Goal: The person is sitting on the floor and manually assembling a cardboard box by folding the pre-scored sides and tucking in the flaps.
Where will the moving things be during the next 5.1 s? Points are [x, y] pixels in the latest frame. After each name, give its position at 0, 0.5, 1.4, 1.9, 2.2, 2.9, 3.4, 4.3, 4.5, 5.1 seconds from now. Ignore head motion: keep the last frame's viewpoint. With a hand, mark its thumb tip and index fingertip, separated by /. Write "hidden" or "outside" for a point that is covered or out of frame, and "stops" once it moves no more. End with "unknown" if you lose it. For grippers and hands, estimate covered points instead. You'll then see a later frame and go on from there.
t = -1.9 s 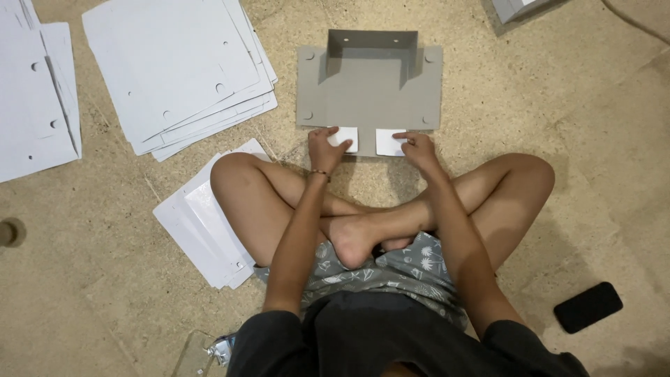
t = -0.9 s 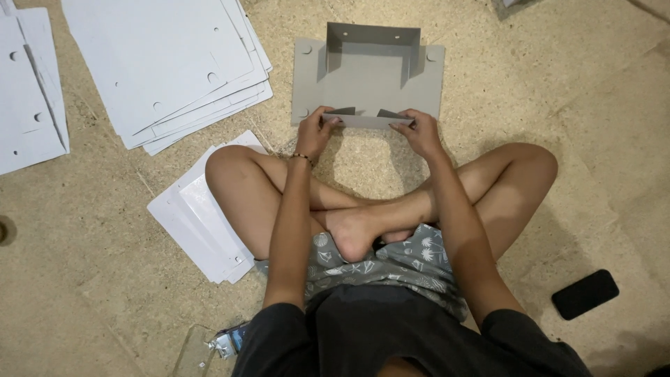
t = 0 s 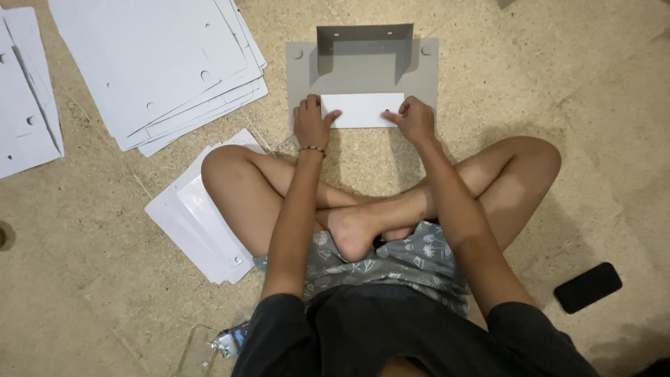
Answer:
grey and white cardboard box: [362, 79] [365, 79] [365, 99] [366, 97] [367, 95] [369, 90] stops
left hand: [340, 111]/[318, 103] [347, 118]/[323, 91] [316, 126]/[312, 125] [326, 118]/[300, 111] [316, 118]/[283, 112] [322, 114]/[320, 100] [334, 117]/[330, 103] [345, 120]/[332, 104] [347, 120]/[332, 103] [324, 115]/[298, 97]
right hand: [384, 117]/[401, 117] [379, 120]/[406, 103] [407, 124]/[414, 130] [426, 131]/[439, 127] [429, 123]/[430, 129] [422, 111]/[417, 100] [420, 112]/[412, 103] [413, 115]/[413, 103] [409, 115]/[412, 103] [424, 117]/[419, 120]

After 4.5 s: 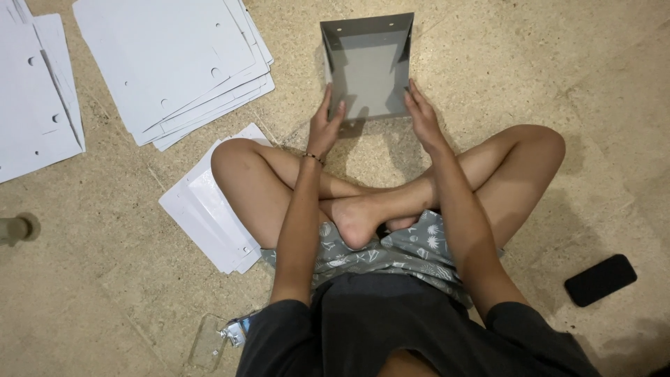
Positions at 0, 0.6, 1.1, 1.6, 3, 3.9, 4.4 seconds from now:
grey and white cardboard box: [367, 70] [366, 68] [357, 61] [351, 62] [333, 70] [331, 52] [345, 92]
left hand: [345, 100]/[331, 85] [323, 96]/[298, 80] [392, 114]/[379, 83] [384, 102]/[384, 97] [391, 111]/[386, 96] [292, 111]/[278, 72] [293, 110]/[271, 63]
right hand: [407, 92]/[411, 82] [424, 96]/[419, 100] [410, 96]/[407, 100] [396, 103]/[402, 106] [396, 96]/[389, 101] [418, 83]/[433, 58] [431, 80]/[449, 61]

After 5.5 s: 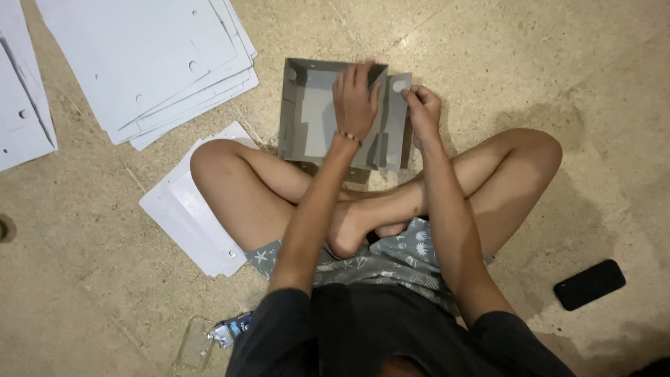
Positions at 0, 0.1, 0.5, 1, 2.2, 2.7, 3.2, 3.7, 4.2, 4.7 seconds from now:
grey and white cardboard box: [340, 115] [343, 118] [342, 117] [341, 115] [341, 117] [341, 99] [340, 85] [361, 76] [354, 80] [354, 94]
left hand: [377, 85]/[372, 61] [378, 89]/[377, 79] [386, 100]/[385, 81] [387, 106]/[385, 85] [391, 106]/[394, 87] [402, 107]/[408, 87] [366, 138]/[369, 135] [369, 135]/[368, 136] [375, 150]/[377, 135] [352, 155]/[362, 139]
right hand: [406, 94]/[401, 92] [404, 92]/[407, 97] [407, 91]/[406, 94] [401, 96]/[403, 97] [397, 96]/[399, 100] [413, 105]/[400, 101] [387, 80]/[390, 69] [346, 56]/[357, 46] [423, 120]/[440, 102] [407, 127]/[425, 102]

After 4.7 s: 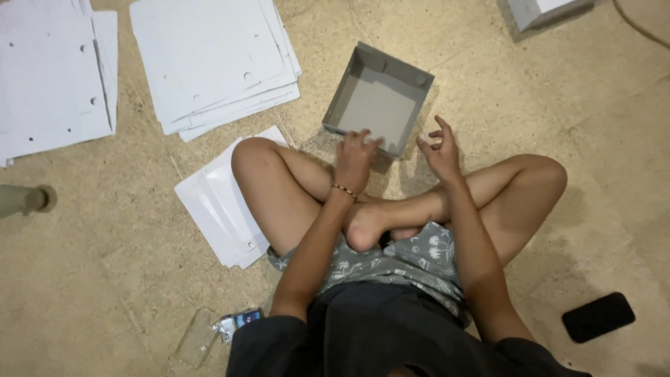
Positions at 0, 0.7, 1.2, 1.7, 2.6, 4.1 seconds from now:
grey and white cardboard box: [378, 101] [394, 112] [392, 112] [388, 129] [380, 136] [375, 124]
left hand: [369, 155]/[380, 142] [345, 141]/[338, 119] [343, 139]/[339, 130] [438, 119]/[426, 73] [413, 100]/[404, 93] [418, 108]/[412, 93]
right hand: [420, 137]/[437, 118] [424, 135]/[443, 123] [428, 133]/[442, 120] [439, 131]/[441, 117] [429, 105]/[432, 101] [421, 100]/[422, 98]

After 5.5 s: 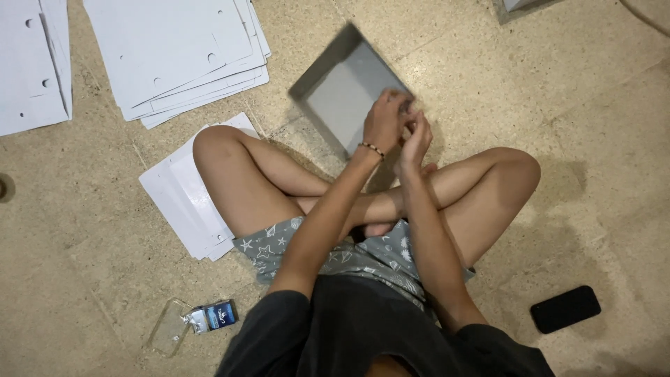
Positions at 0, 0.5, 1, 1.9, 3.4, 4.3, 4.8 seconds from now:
grey and white cardboard box: [352, 94] [355, 86] [365, 90] [357, 79] [361, 70] [355, 62] [354, 65]
left hand: [412, 118]/[413, 100] [382, 139]/[389, 132] [325, 125]/[326, 123] [381, 127]/[377, 127] [385, 118]/[387, 108] [382, 106]/[388, 92] [389, 112]/[389, 97]
right hand: [420, 113]/[408, 112] [450, 106]/[453, 105] [417, 106]/[432, 97] [398, 114]/[399, 124] [400, 106]/[397, 113] [400, 101]/[399, 102] [399, 103]/[398, 107]

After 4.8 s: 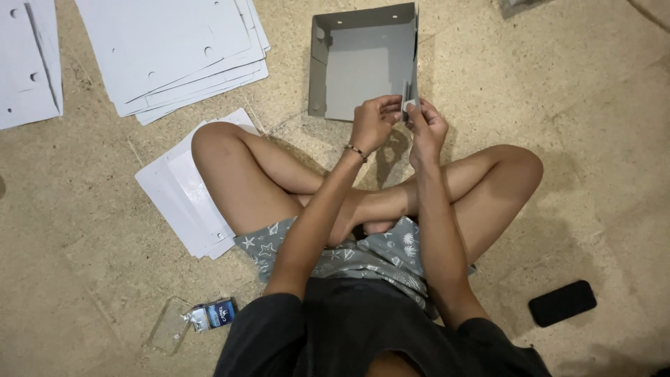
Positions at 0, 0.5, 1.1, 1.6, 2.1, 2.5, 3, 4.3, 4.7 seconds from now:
grey and white cardboard box: [363, 65] [358, 71] [354, 70] [356, 78] [354, 73] [354, 72] [356, 72] [348, 67] [347, 66]
left hand: [399, 115]/[399, 99] [398, 114]/[399, 99] [402, 111]/[402, 95] [400, 126]/[402, 103] [401, 130]/[396, 108] [396, 133]/[394, 108] [394, 129]/[398, 110] [383, 97]/[386, 76] [383, 96]/[385, 75]
right hand: [410, 106]/[409, 110] [412, 106]/[411, 107] [412, 104]/[408, 103] [404, 106]/[402, 112] [403, 110]/[400, 114] [402, 112]/[398, 115] [406, 111]/[404, 119] [398, 94]/[404, 108] [398, 94]/[403, 108]

